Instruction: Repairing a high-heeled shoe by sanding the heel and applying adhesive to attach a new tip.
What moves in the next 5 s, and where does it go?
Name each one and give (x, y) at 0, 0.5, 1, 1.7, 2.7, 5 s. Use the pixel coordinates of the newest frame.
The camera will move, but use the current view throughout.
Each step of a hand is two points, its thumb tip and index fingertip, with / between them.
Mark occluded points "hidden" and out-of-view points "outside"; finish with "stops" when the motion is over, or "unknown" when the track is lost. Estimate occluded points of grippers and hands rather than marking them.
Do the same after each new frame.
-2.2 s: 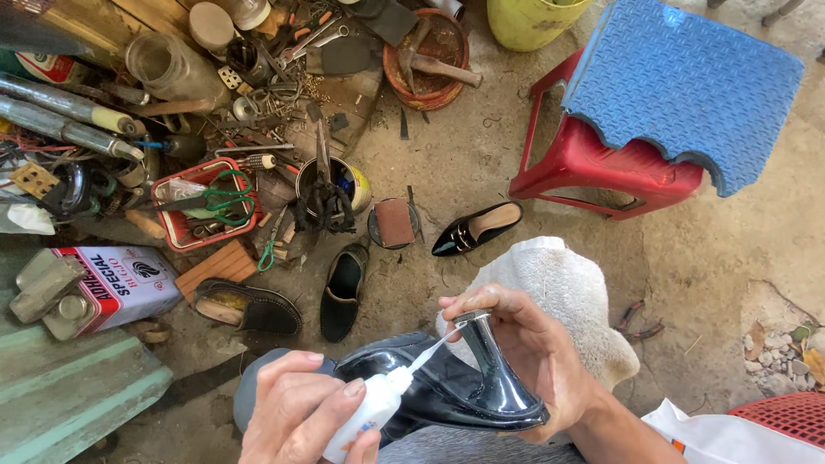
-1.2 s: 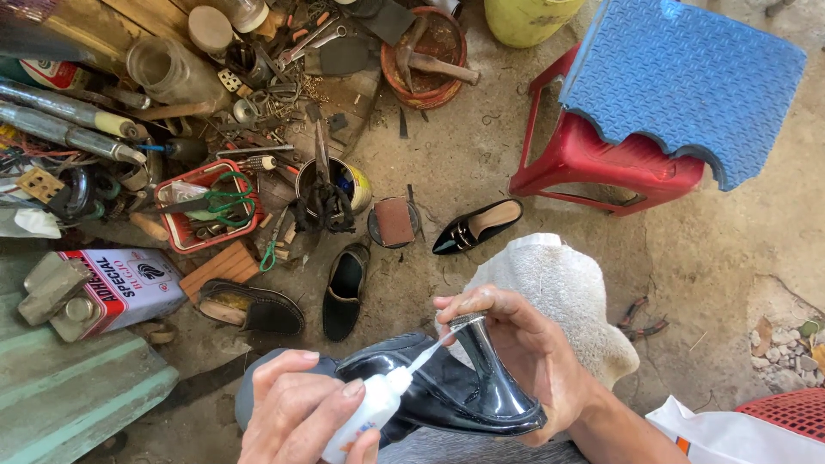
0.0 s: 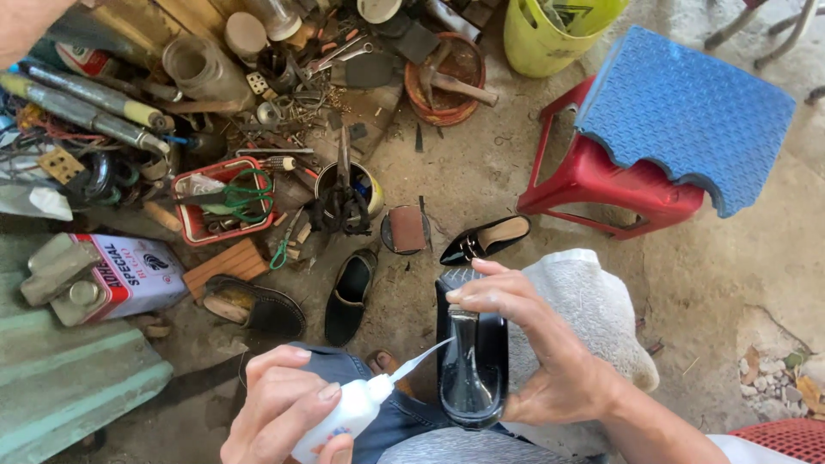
black patent high-heeled shoe: (472, 354) (473, 360) (480, 349) (482, 344) (469, 321) (447, 338)
small white glue bottle with long nozzle: (348, 412) (352, 412) (366, 400) (363, 400) (22, 331) outside
left hand: (339, 434)/(333, 393) (350, 430)/(340, 387) (362, 415)/(354, 376) (359, 410)/(352, 374) (68, 354)/(76, 301) (428, 354)/(436, 333)
right hand: (466, 403)/(468, 305) (471, 407)/(469, 314) (480, 405)/(471, 313) (481, 397)/(474, 312) (453, 364)/(458, 267) (414, 388)/(419, 292)

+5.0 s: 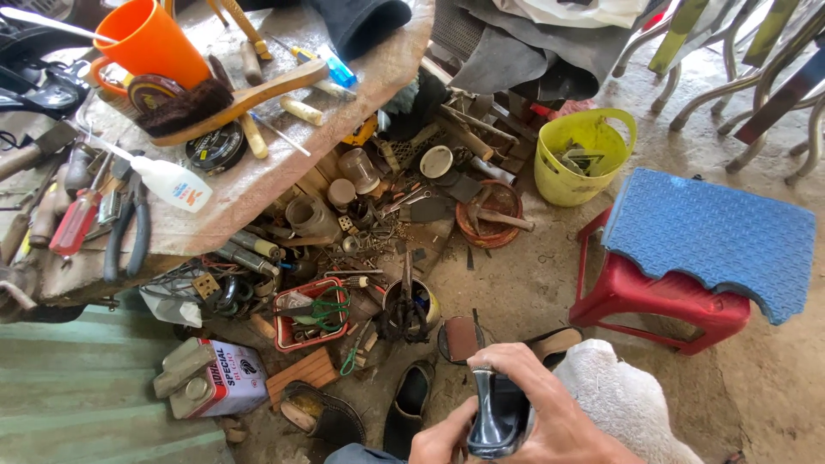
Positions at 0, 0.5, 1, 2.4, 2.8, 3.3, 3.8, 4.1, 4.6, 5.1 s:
black patent high-heeled shoe: (498, 415) (495, 422) (473, 428) (554, 368) (635, 430) (639, 429) (637, 392) (646, 368) (633, 372) (690, 395)
small white glue bottle with long nozzle: (174, 183) (174, 183) (174, 183) hidden hidden hidden hidden hidden (163, 188) (323, 332)
right hand: (470, 454)/(470, 367) (480, 457)/(462, 372) outside/(455, 375) (546, 458)/(531, 354) (600, 435)/(559, 379) (568, 409)/(543, 343) (563, 450)/(528, 349) (562, 417)/(521, 341) (551, 427)/(535, 323) (591, 438)/(563, 344)

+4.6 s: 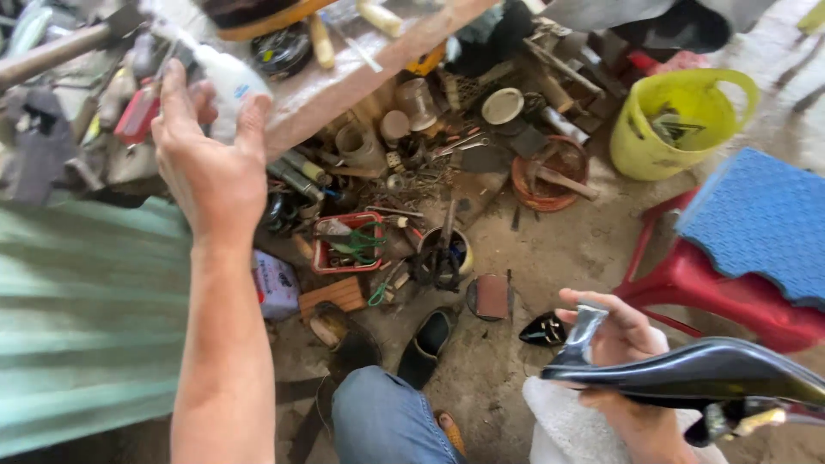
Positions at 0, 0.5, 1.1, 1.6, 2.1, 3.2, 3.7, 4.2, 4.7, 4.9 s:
black patent high-heeled shoe: (696, 371) (769, 412) (757, 390) (745, 402) (744, 402) (753, 403) (751, 406) (750, 434) (736, 440) (732, 445)
small white glue bottle with long nozzle: (229, 85) (372, 263) (479, 374) (504, 377) (521, 379) (531, 384) (529, 377) (498, 401) (499, 408) (503, 406)
left hand: (261, 99)/(171, 66) (373, 276)/(370, 253) (488, 394)/(460, 359) (510, 402)/(488, 365) (525, 404)/(508, 367) (533, 408)/(516, 370) (533, 401)/(514, 366) (498, 429)/(475, 383) (499, 436)/(477, 392) (505, 434)/(484, 391)
right hand: (587, 403)/(590, 298) (637, 427)/(624, 326) (639, 415)/(617, 322) (621, 425)/(596, 332) (616, 432)/(589, 336) (640, 437)/(598, 337) (630, 438)/(598, 340) (667, 392)/(590, 348) (659, 394)/(596, 361) (650, 386)/(590, 361)

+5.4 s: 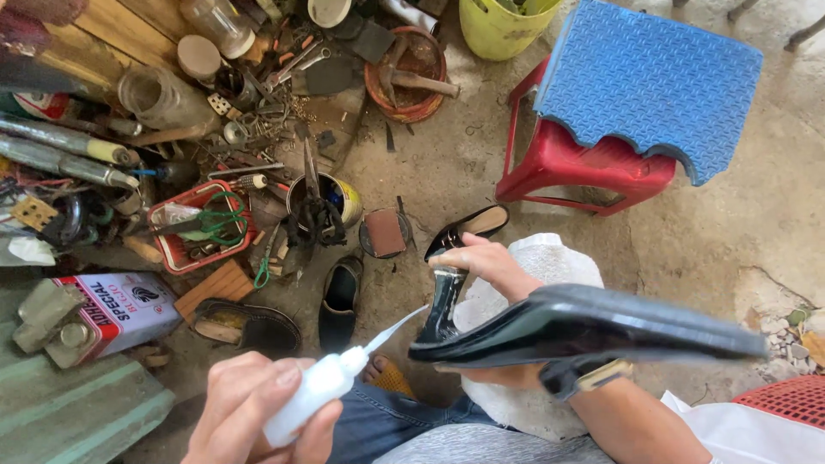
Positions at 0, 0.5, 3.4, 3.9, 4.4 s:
black patent high-heeled shoe: (574, 331) (525, 387) (526, 385) (546, 384) (324, 246)
small white glue bottle with long nozzle: (313, 393) (329, 381) hidden hidden hidden
left hand: (335, 401)/(289, 374) (353, 390)/(312, 366) unknown
right hand: (463, 297)/(436, 264) (443, 348)/(437, 270) (416, 342)/(413, 289) (464, 372)/(415, 286) (405, 359)/(401, 311)

